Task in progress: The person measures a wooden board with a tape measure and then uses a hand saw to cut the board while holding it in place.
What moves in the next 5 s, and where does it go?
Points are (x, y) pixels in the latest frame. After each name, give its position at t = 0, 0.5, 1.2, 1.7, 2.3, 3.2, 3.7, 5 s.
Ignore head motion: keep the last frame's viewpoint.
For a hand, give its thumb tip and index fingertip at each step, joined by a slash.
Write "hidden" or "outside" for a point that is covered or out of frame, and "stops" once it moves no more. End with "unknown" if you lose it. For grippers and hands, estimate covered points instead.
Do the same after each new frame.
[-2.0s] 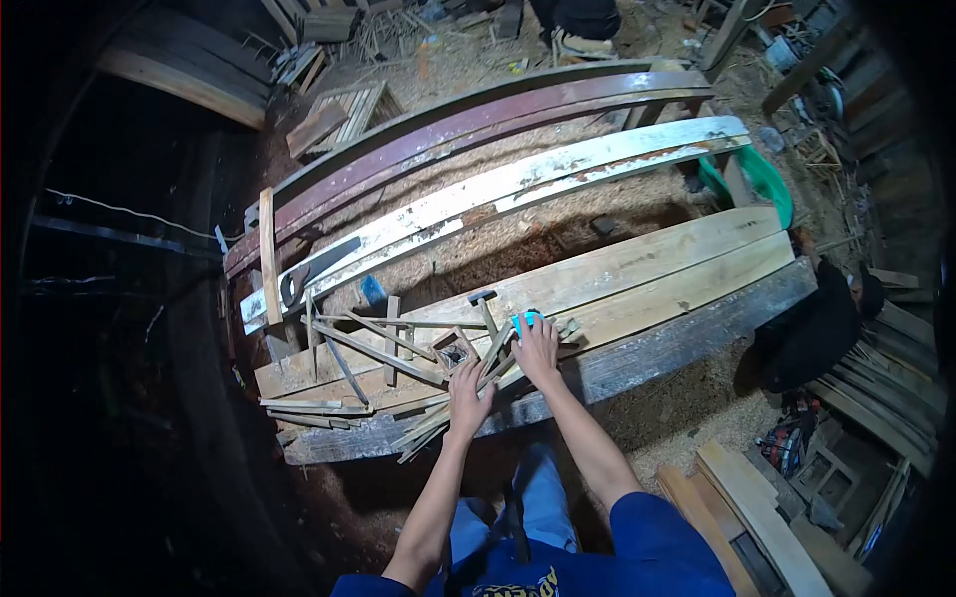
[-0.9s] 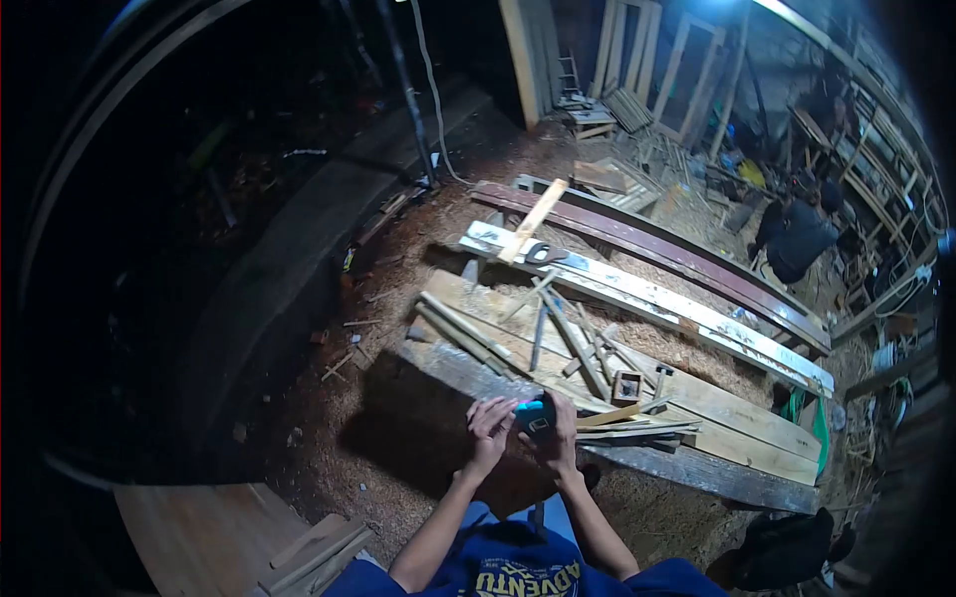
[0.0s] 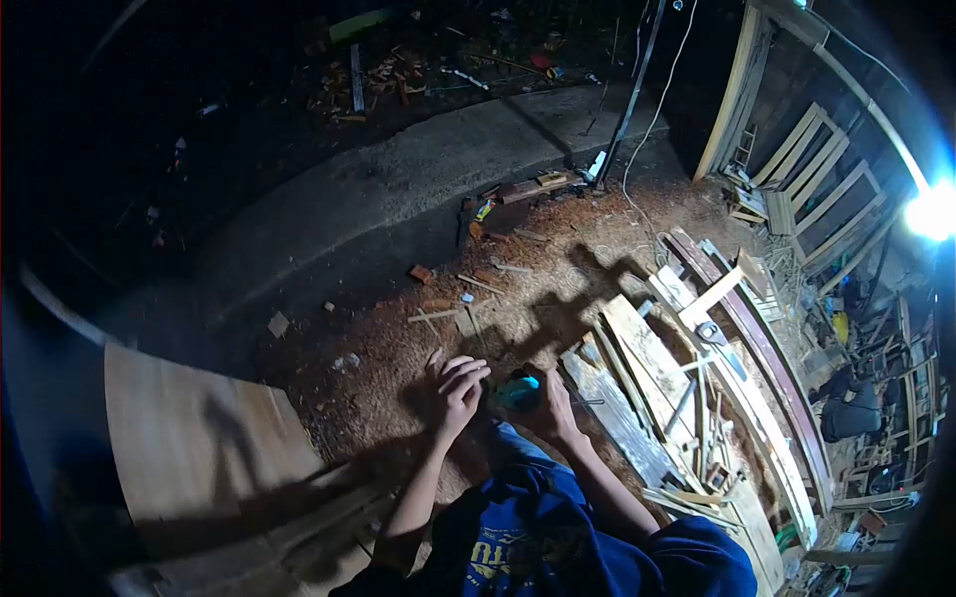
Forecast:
pink and turquoise tape measure: (518, 393) (521, 224) (647, 176) (700, 226) (729, 244) (741, 271) (745, 271) (690, 325)
left hand: (473, 371)/(482, 365) (500, 225)/(502, 211) (633, 171)/(638, 170) (693, 223)/(701, 225) (722, 242)/(727, 246) (741, 266)/(743, 268) (740, 266)/(745, 274) (682, 308)/(692, 325)
right hand: (509, 405)/(526, 362) (520, 234)/(529, 205) (646, 173)/(659, 164) (695, 227)/(712, 223) (727, 244)/(741, 246) (740, 267)/(750, 271) (741, 270)/(750, 274) (684, 324)/(696, 327)

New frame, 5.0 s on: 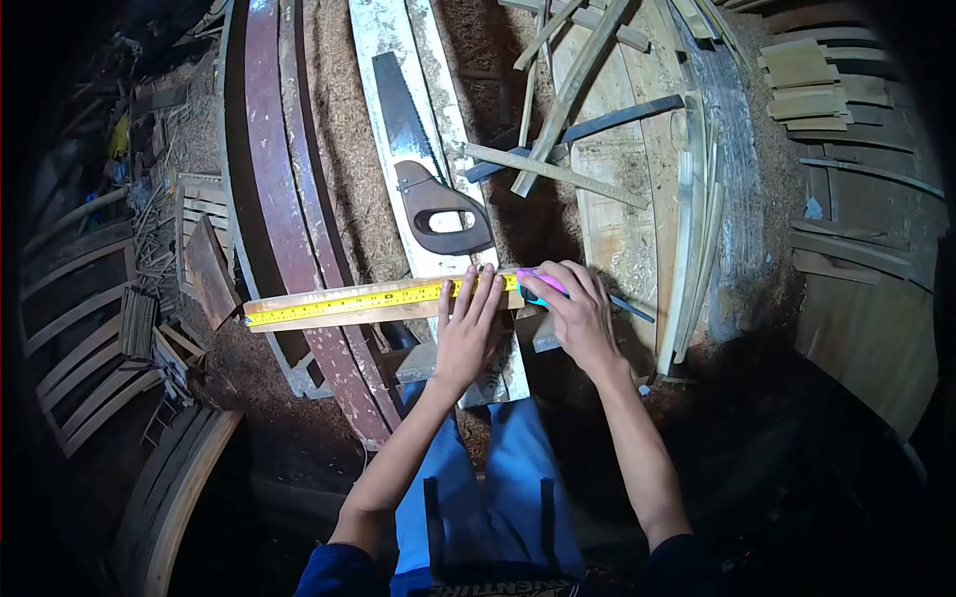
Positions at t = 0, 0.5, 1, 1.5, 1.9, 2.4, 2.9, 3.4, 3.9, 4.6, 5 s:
pink and turquoise tape measure: (541, 287) (550, 286) (546, 287) (545, 293) (547, 294) (503, 300) (430, 305) (373, 310) (365, 308) stops
left hand: (495, 320)/(497, 272) (497, 318)/(512, 275) (497, 319)/(510, 276) (491, 315)/(511, 283) (492, 316)/(512, 282) (469, 328)/(479, 286) (363, 321)/(345, 290) (361, 323)/(351, 296) stops
right hand: (555, 298)/(528, 272) (564, 300)/(535, 272) (552, 298)/(529, 269) (554, 306)/(532, 277) (553, 309)/(534, 279) (513, 314)/(487, 284) (442, 319)/(412, 291) (384, 321)/(355, 296) (375, 319)/(347, 295) (347, 323)/(353, 280) (352, 314)/(355, 288)

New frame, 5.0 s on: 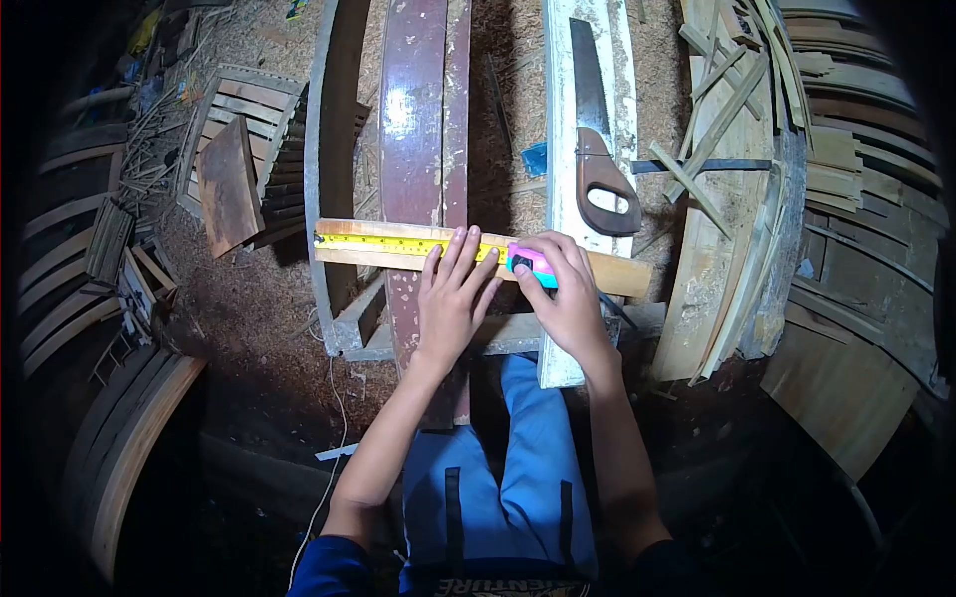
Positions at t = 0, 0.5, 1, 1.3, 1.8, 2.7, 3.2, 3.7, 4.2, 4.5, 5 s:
hand saw with brown handle: (595, 137) (595, 137) (595, 137) (595, 137) (606, 132) (505, 288) (504, 297) (504, 293) (507, 287) (506, 285) (502, 297)
right hand: (520, 266)/(528, 238) (513, 262)/(525, 246) (510, 260)/(526, 246) (591, 213)/(598, 200) (595, 212)/(607, 195) (481, 373)/(487, 368) (478, 380)/(483, 380) (482, 374)/(487, 370) (493, 364)/(493, 354) (490, 363)/(493, 356) (487, 378)/(490, 370)

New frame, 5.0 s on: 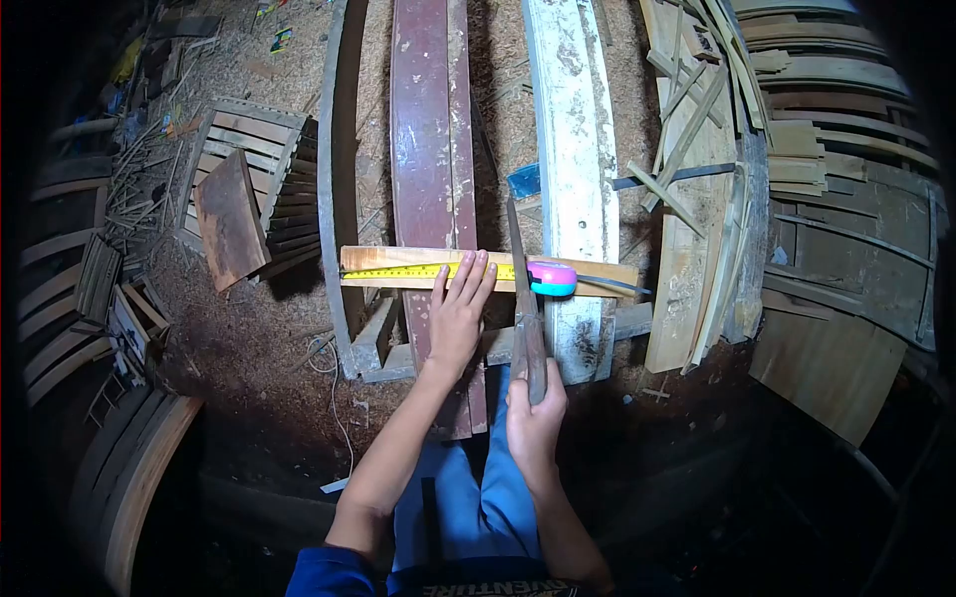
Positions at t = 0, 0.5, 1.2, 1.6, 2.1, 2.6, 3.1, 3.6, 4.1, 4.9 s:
pink and turquoise tape measure: (551, 279) (551, 279) (551, 279) (551, 279) (551, 279) (551, 279) (551, 279) (551, 279) (556, 300) (719, 279)
hand saw with brown handle: (524, 303) (525, 284) (522, 276) (519, 277) (518, 278) (534, 257) (585, 172) (578, 157) stops
left hand: (471, 299)/(493, 262) (474, 299)/(492, 263) (472, 300)/(492, 262) (472, 302)/(492, 262) (476, 303)/(494, 267) (476, 305)/(492, 267) (495, 289)/(496, 268) (490, 287)/(495, 269) (495, 304)/(502, 280) (675, 290)/(690, 270)
right hand: (517, 374)/(517, 367) (515, 347)/(517, 341) (516, 342)/(517, 343) (511, 341)/(513, 338) (514, 345)/(515, 342) (519, 335)/(524, 338) (589, 227)/(597, 218) (583, 230)/(593, 209) (552, 312)/(570, 282) (722, 272)/(736, 270)

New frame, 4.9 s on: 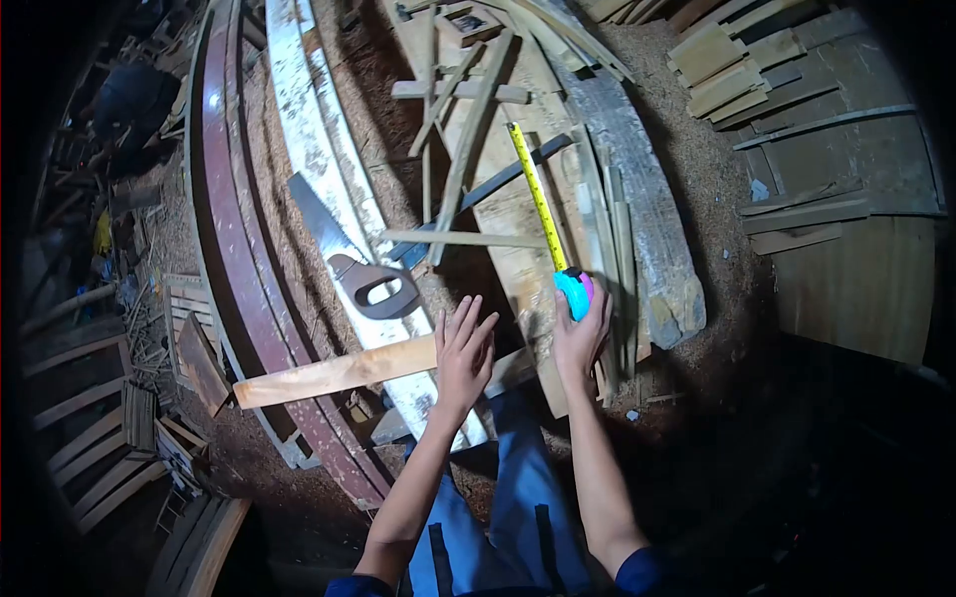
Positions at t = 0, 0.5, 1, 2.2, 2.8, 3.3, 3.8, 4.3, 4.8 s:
pink and turquoise tape measure: (574, 294) (586, 273) stops
short light wooden board: (366, 369) (366, 369) (356, 368) (302, 279) (323, 290) (322, 293) (324, 297) (323, 289) (324, 285)
hand saw with brown handle: (347, 258) (347, 258) (340, 253) (273, 306) (271, 289) (274, 281) (271, 285) stops
left hand: (489, 340)/(495, 311) (473, 337)/(475, 303) (354, 393)/(307, 361) (255, 286)/(229, 258) (254, 272)/(239, 247) stops
right hand: (559, 289)/(588, 275) (530, 286)/(549, 252) (357, 326)/(356, 294) (280, 360)/(290, 369) (286, 337)/(295, 356) (290, 334)/(295, 353) (290, 337)/(296, 358) (273, 335)/(283, 355) (281, 327)/(289, 349)

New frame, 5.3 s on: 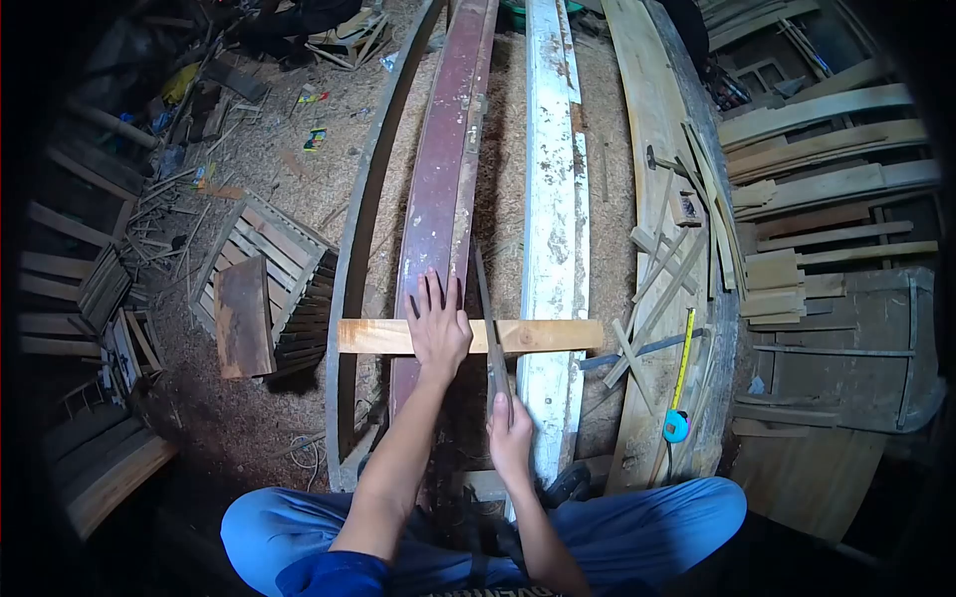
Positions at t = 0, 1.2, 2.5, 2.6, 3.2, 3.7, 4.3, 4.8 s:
hand saw with brown handle: (494, 342) (493, 330) (493, 332) (492, 348) (490, 325) (496, 383) (526, 373) (514, 384)
right hand: (502, 388)/(491, 406) (499, 375)/(490, 389) (499, 378)/(492, 393) (499, 396)/(492, 401) (503, 369)/(493, 390) (504, 432)/(500, 423) (537, 421)/(519, 441) (520, 436)/(510, 454)

